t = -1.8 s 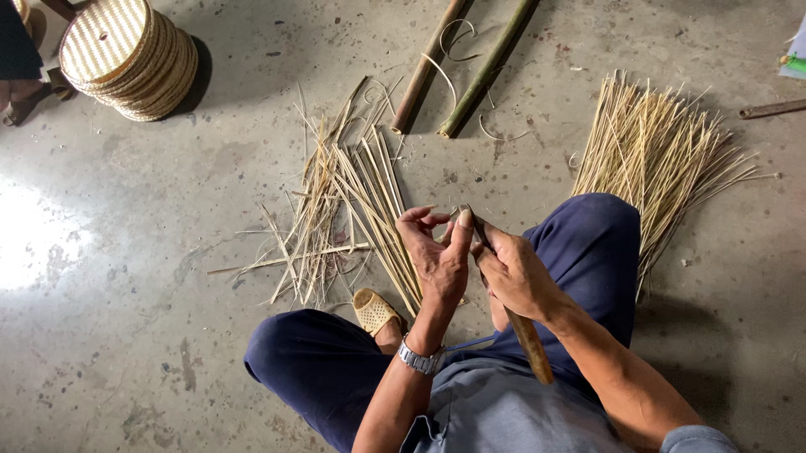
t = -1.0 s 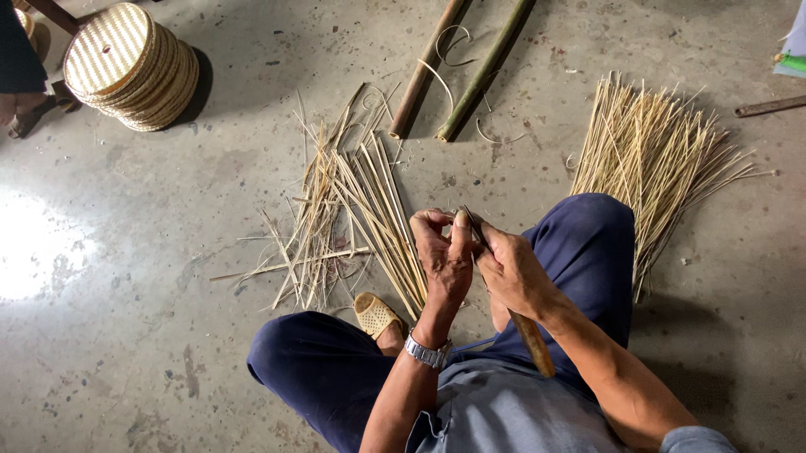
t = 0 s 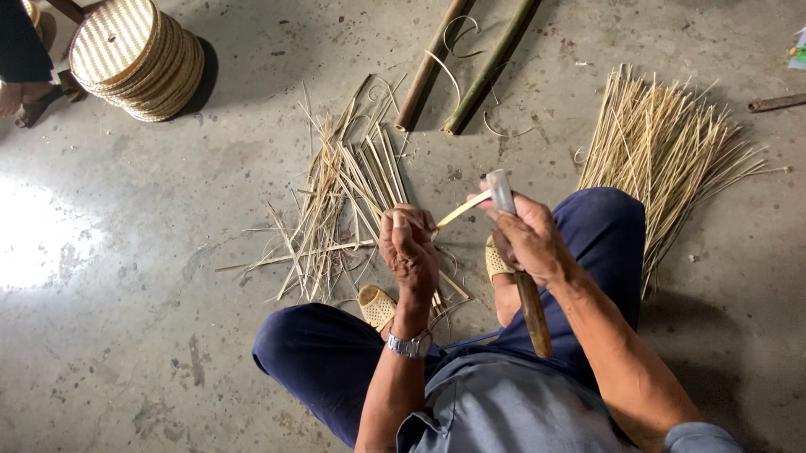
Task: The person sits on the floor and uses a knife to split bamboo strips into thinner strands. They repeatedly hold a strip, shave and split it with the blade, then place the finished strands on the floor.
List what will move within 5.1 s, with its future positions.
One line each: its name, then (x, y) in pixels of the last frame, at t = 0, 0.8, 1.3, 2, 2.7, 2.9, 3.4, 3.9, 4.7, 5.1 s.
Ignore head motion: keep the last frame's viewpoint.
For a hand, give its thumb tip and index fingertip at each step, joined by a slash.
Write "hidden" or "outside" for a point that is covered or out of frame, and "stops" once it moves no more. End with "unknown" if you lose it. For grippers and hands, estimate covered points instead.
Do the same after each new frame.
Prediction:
knife with wooden handle: (521, 267) (480, 279) (487, 253) (479, 254) (474, 257) (455, 273) (489, 257) (510, 254) (520, 226) (551, 245)
green-skinned bamboo strip: (431, 230) (437, 220) (393, 227) (367, 238) (368, 238) (420, 227) (346, 254) (335, 252) (343, 251) (338, 261)
straight pale bamboo strand: (463, 208) (450, 202) (486, 190) (494, 185) (510, 191) (458, 203) (537, 188) (561, 192) (479, 160) (479, 160)
left hand: (399, 215)/(416, 221) (441, 217)/(430, 217) (387, 218)/(389, 213) (365, 225)/(363, 216) (384, 227)/(380, 220) (423, 228)/(413, 215) (371, 239)/(369, 232) (345, 243)/(345, 236) (289, 266)/(292, 257) (160, 332)/(183, 289)
right hand: (487, 212)/(470, 194) (435, 222)/(438, 230) (459, 205)/(453, 208) (453, 213)/(450, 211) (452, 216)/(448, 223) (427, 235)/(425, 232) (471, 220)/(468, 217) (498, 218)/(496, 217) (503, 178)/(497, 186) (533, 202)/(536, 200)

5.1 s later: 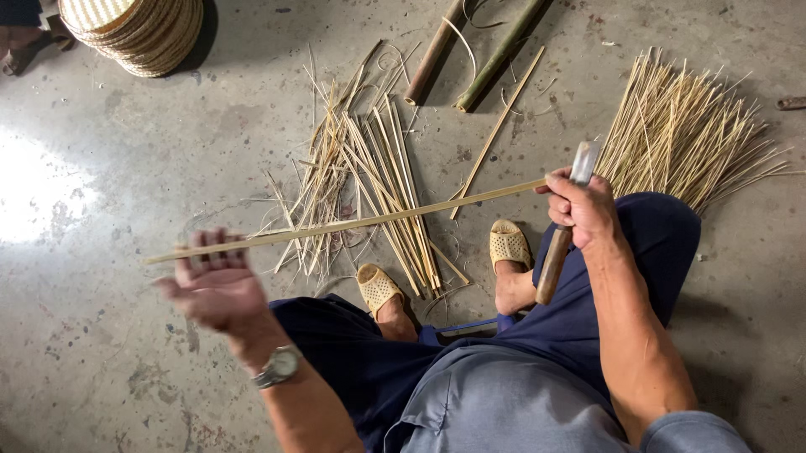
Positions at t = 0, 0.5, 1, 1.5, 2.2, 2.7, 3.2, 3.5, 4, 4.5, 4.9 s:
knife with wooden handle: (564, 226) (530, 296) (513, 305) (503, 306) (501, 311) (498, 311) (501, 312) (503, 308) (504, 316) stops
green-skinned bamboo strip: (346, 225) (384, 258) (474, 280) (470, 289) (480, 299) (480, 300) (483, 302) (487, 299) (488, 304) (492, 304) (494, 307)
left hand: (160, 284)/(183, 242) (327, 282)/(330, 270) (474, 290)/(480, 274) (469, 298)/(475, 283) (479, 306)/(482, 292) (480, 308)/(482, 293) (482, 310)/(485, 298) (491, 307)/(491, 294) (489, 312)/(487, 300) stops
right hand: (551, 180)/(555, 178) (517, 234)/(501, 238) (504, 314)/(488, 283) (503, 322)/(491, 297) (500, 323)/(488, 291) (497, 323)/(487, 291) (501, 326)/(494, 298) (501, 320)/(501, 303) (505, 329)/(505, 312) (512, 332)/(525, 327) (511, 335)/(523, 330)

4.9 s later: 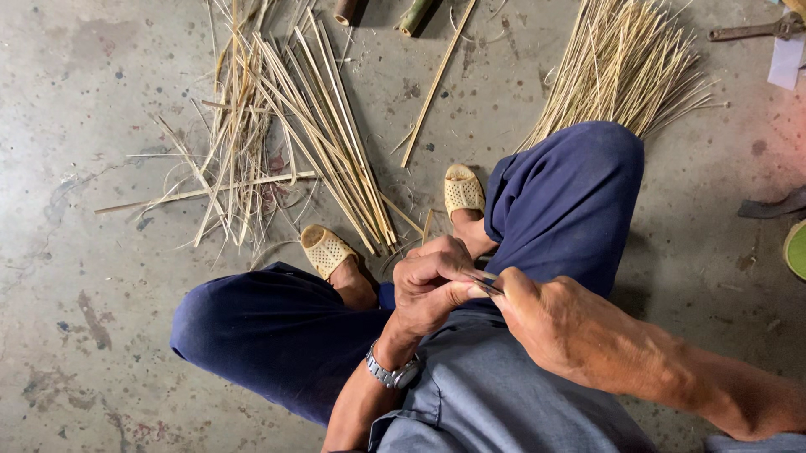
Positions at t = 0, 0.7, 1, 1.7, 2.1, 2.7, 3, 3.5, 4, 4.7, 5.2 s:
knife with wooden handle: (492, 289) (490, 282) (489, 280) (485, 277) (482, 277) (483, 261) (494, 255) (546, 328) (537, 309) (527, 283) (504, 257)
green-skinned bamboo strip: (479, 283) (479, 281) (477, 280) (475, 276) (468, 276) (455, 250) (463, 240) (469, 235) (470, 207) (470, 216) (397, 209)
left hand: (481, 292)/(474, 281) (484, 292)/(475, 285) (485, 292)/(478, 284) (479, 286)/(473, 278) (476, 284)/(468, 277) (472, 262)/(465, 220) (468, 248)/(466, 253) (491, 246)/(443, 182) (485, 214)/(446, 183) (465, 227)/(462, 215) (367, 204)/(359, 188)
right hand: (499, 312)/(512, 304) (508, 312)/(520, 300) (503, 309)/(517, 296) (493, 302)/(513, 297) (489, 301)/(504, 292) (490, 282)/(487, 255) (500, 258)/(490, 207) (490, 265)/(473, 236) (496, 249)/(488, 229) (493, 229)/(470, 220) (480, 194)/(457, 175)

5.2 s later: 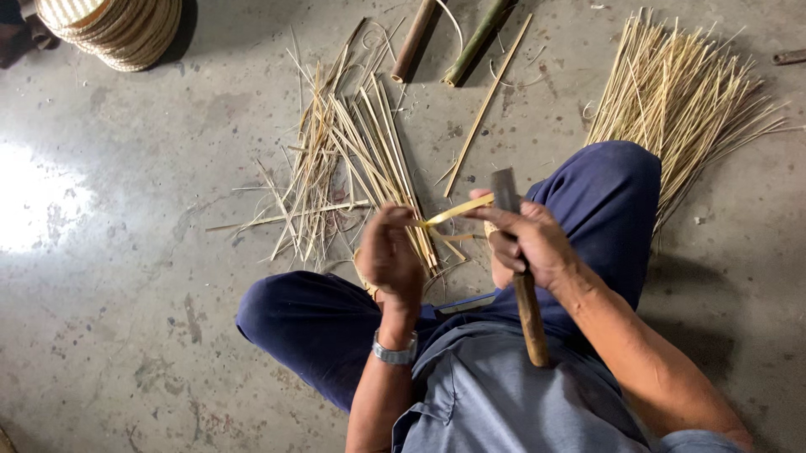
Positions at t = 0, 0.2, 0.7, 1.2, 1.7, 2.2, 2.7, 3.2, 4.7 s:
knife with wooden handle: (521, 271) (526, 263) (481, 233) (505, 230) (485, 248) (474, 225) (514, 219) (476, 239) (440, 213)
green-skinned bamboo strip: (422, 224) (412, 226) (392, 232) (376, 226) (409, 199) (424, 201) (369, 205) (403, 161) (218, 247)
curved yellow bamboo strand: (461, 209) (465, 205) (434, 205) (459, 177) (443, 208) (485, 164) (528, 159) (460, 147) (424, 144)
left hand: (395, 218)/(389, 204) (352, 217)/(346, 204) (378, 220)/(372, 211) (349, 223)/(349, 214) (423, 192)/(417, 180) (424, 198)/(415, 180) (383, 198)/(378, 185) (424, 179)/(421, 154) (279, 268)/(297, 247)
right hand: (496, 213)/(477, 198) (506, 199)/(491, 186) (455, 190)/(454, 196) (484, 190)/(482, 174) (435, 215)/(445, 192) (445, 190)/(445, 189) (500, 171)/(499, 169) (429, 202)/(436, 193) (414, 159)/(406, 182)

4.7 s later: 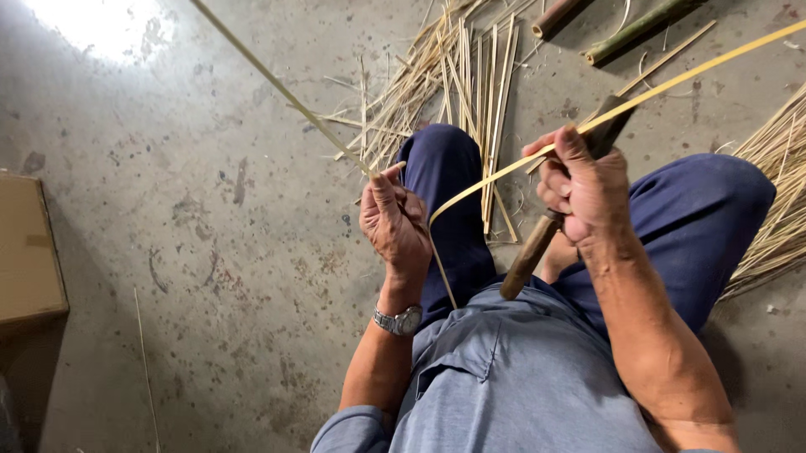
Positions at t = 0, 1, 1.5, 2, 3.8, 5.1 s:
knife with wooden handle: (564, 201) (691, 244) (742, 253) (679, 204) (635, 339) (621, 355)
green-skinned bamboo strip: (330, 136) (334, 172) (369, 157) (335, 139) (466, 172) (507, 236)
curved yellow bamboo strand: (602, 120) (606, 204) (639, 220) (640, 129) (645, 144) (645, 144)
left hand: (373, 184)/(396, 172) (370, 207)/(391, 191) (385, 196)/(402, 180) (372, 182)/(384, 165) (367, 183)/(420, 135) (583, 349)/(599, 309)
right hand: (572, 132)/(541, 155) (719, 159)/(677, 187) (772, 134)/(746, 149) (658, 147)/(656, 146) (627, 265)/(605, 259) (614, 364)/(607, 330)

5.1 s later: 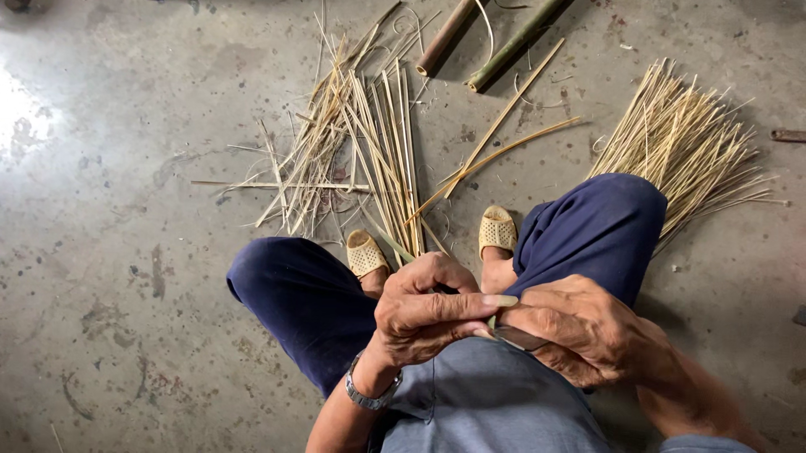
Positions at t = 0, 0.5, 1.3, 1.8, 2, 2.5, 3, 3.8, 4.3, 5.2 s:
knife with wooden handle: (524, 336) (516, 352) (519, 355) (517, 353) (514, 365) (518, 375) (517, 385) (518, 371) (543, 327) (591, 265)
green-skinned bamboo strip: (405, 254) (396, 254) (392, 259) (396, 260) (398, 261) (400, 262) (403, 262) (407, 263) (482, 306) (545, 277)
left hand: (492, 340)/(493, 300) (493, 351)/(496, 315) (492, 354)/(496, 319) (491, 352)/(495, 317) (490, 359)/(496, 324) (490, 370)/(499, 331) (492, 376)/(500, 337) (497, 362)/(505, 332) (474, 325)/(478, 271) (461, 305)/(477, 275)
right hand: (522, 345)/(507, 317) (524, 363)/(505, 332) (523, 365)/(512, 339) (522, 368)/(509, 335) (521, 372)/(511, 342) (523, 383)/(506, 348) (519, 376)/(510, 353) (524, 369)/(514, 347) (536, 344)/(525, 307) (585, 295)/(566, 276)

